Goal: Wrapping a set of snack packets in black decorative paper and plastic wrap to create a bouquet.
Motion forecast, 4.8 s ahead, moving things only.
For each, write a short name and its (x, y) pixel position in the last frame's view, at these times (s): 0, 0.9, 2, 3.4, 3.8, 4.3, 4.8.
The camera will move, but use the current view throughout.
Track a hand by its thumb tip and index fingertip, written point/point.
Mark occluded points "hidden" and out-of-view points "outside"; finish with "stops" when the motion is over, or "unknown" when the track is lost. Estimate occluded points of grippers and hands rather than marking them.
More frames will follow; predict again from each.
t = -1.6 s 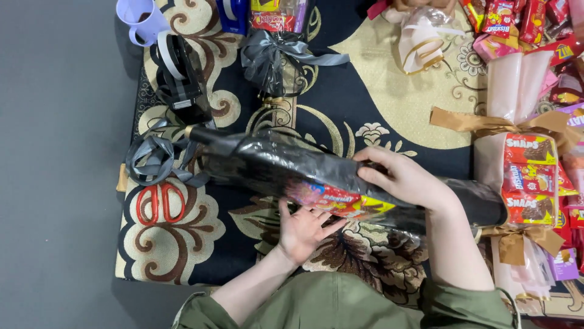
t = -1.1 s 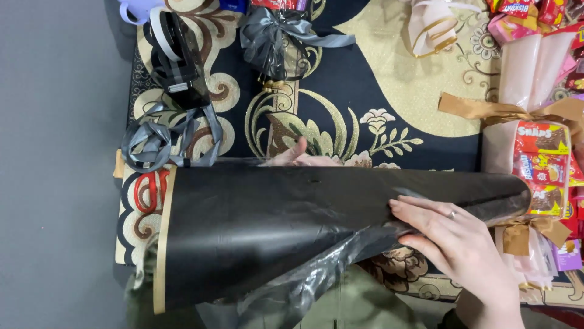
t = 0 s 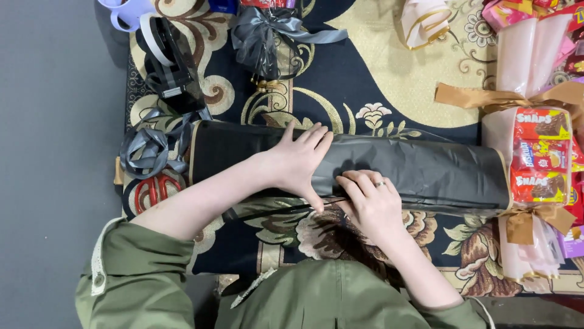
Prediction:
left hand: (325, 216)/(331, 140) (312, 201)/(327, 145) (309, 198)/(327, 150) (288, 194)/(318, 156) (255, 187)/(266, 179) (222, 199)/(225, 193) (182, 197)/(180, 175)
right hand: (339, 199)/(341, 176) (429, 142)/(410, 130) (516, 179)/(504, 173) (346, 213)/(359, 160) (347, 208)/(358, 160) stops

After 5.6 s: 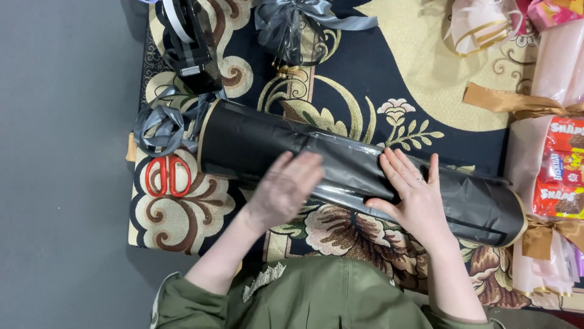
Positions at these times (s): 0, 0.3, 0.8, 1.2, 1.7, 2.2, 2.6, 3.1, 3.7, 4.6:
snack bundle in black paper and clear wrap: (358, 172) (363, 172) (366, 175) (366, 179) (365, 178) (367, 176) (367, 177) (367, 177) (369, 176) (363, 174)
left hand: (309, 186)/(316, 169) (343, 186)/(346, 155) (355, 167)/(363, 136) (356, 166)/(358, 140) (359, 168)/(372, 151) (363, 169)/(380, 158) (369, 194)/(384, 170) (361, 229)/(385, 170) (366, 219)/(383, 170) (368, 199)/(372, 156)
right hand: (363, 205)/(380, 157) (364, 203)/(381, 156) (366, 200)/(381, 154) (373, 170)/(381, 147) (376, 162)/(376, 153) (415, 169)/(414, 156) (402, 165)/(404, 152) (388, 156)/(384, 148) (392, 158)/(382, 157) (372, 202)/(386, 160)

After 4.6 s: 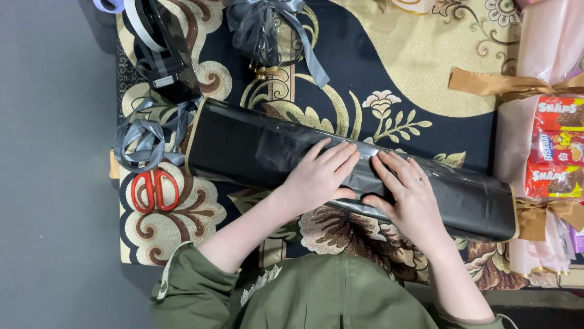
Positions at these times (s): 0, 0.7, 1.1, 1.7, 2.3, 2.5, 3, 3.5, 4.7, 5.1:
piece of clear tape: hidden hidden hidden hidden hidden hidden hidden hidden (168, 91) (243, 113)
left hand: (358, 199)/(359, 155) (340, 163)/(345, 138) (335, 151)/(345, 135) (336, 148)/(344, 148) (337, 150)/(340, 154) (336, 166)/(343, 155) (333, 164)/(334, 148) (154, 78)/(162, 88) (174, 93)/(174, 93) (242, 125)/(241, 123)
right hand: (362, 201)/(373, 158) (370, 176)/(375, 149) (373, 165)/(375, 147) (377, 162)/(367, 154) (379, 170)/(366, 159) (374, 176)/(365, 159) (361, 183)/(364, 161) stops

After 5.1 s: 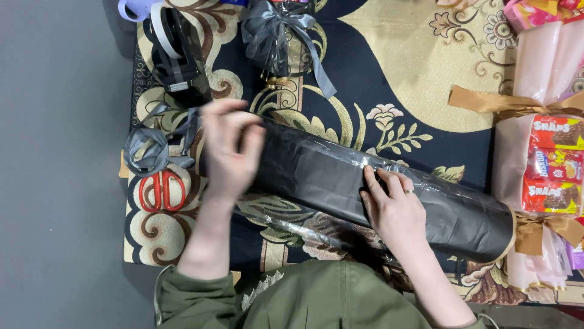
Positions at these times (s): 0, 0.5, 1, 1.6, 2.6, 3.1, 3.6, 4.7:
piece of clear tape: (255, 117) (358, 159) (362, 159) (378, 162) (368, 155) (371, 157) hidden hidden
left hand: (254, 128)/(254, 126) (351, 190)/(356, 163) (351, 191)/(357, 160) (351, 192)/(369, 158) (354, 191)/(368, 146) (352, 191)/(369, 159) (353, 192)/(369, 156) (317, 220)/(319, 218)
right hand: (365, 191)/(366, 170) (367, 188)/(369, 170) (362, 165)/(365, 161) (382, 165)/(384, 165) (368, 167)/(373, 165) (372, 160)/(374, 155) (356, 197)/(372, 183) (371, 234)/(375, 231)

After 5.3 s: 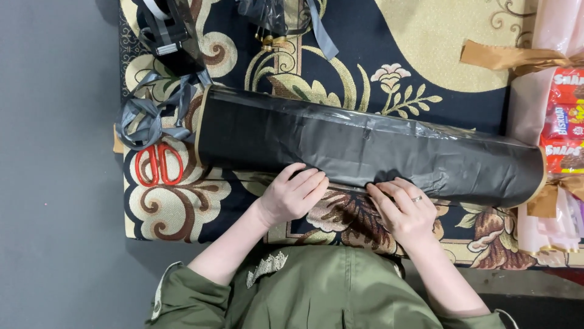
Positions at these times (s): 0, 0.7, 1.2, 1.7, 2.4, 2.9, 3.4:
snack bundle in black paper and clear wrap: (367, 151) (370, 148) (376, 143) (361, 144) stops
left hand: (324, 181)/(328, 182) (331, 171)/(325, 175) (331, 168)/(327, 173) (327, 159)/(319, 163) (326, 156)/(318, 163) (324, 156)/(309, 146) (148, 54)/(159, 48)
right hand: (373, 191)/(370, 190) (378, 182)/(383, 175) (397, 182)/(403, 172) (389, 178)/(396, 181) (366, 180)/(361, 170) (369, 175)/(362, 167) (370, 171)/(359, 165)

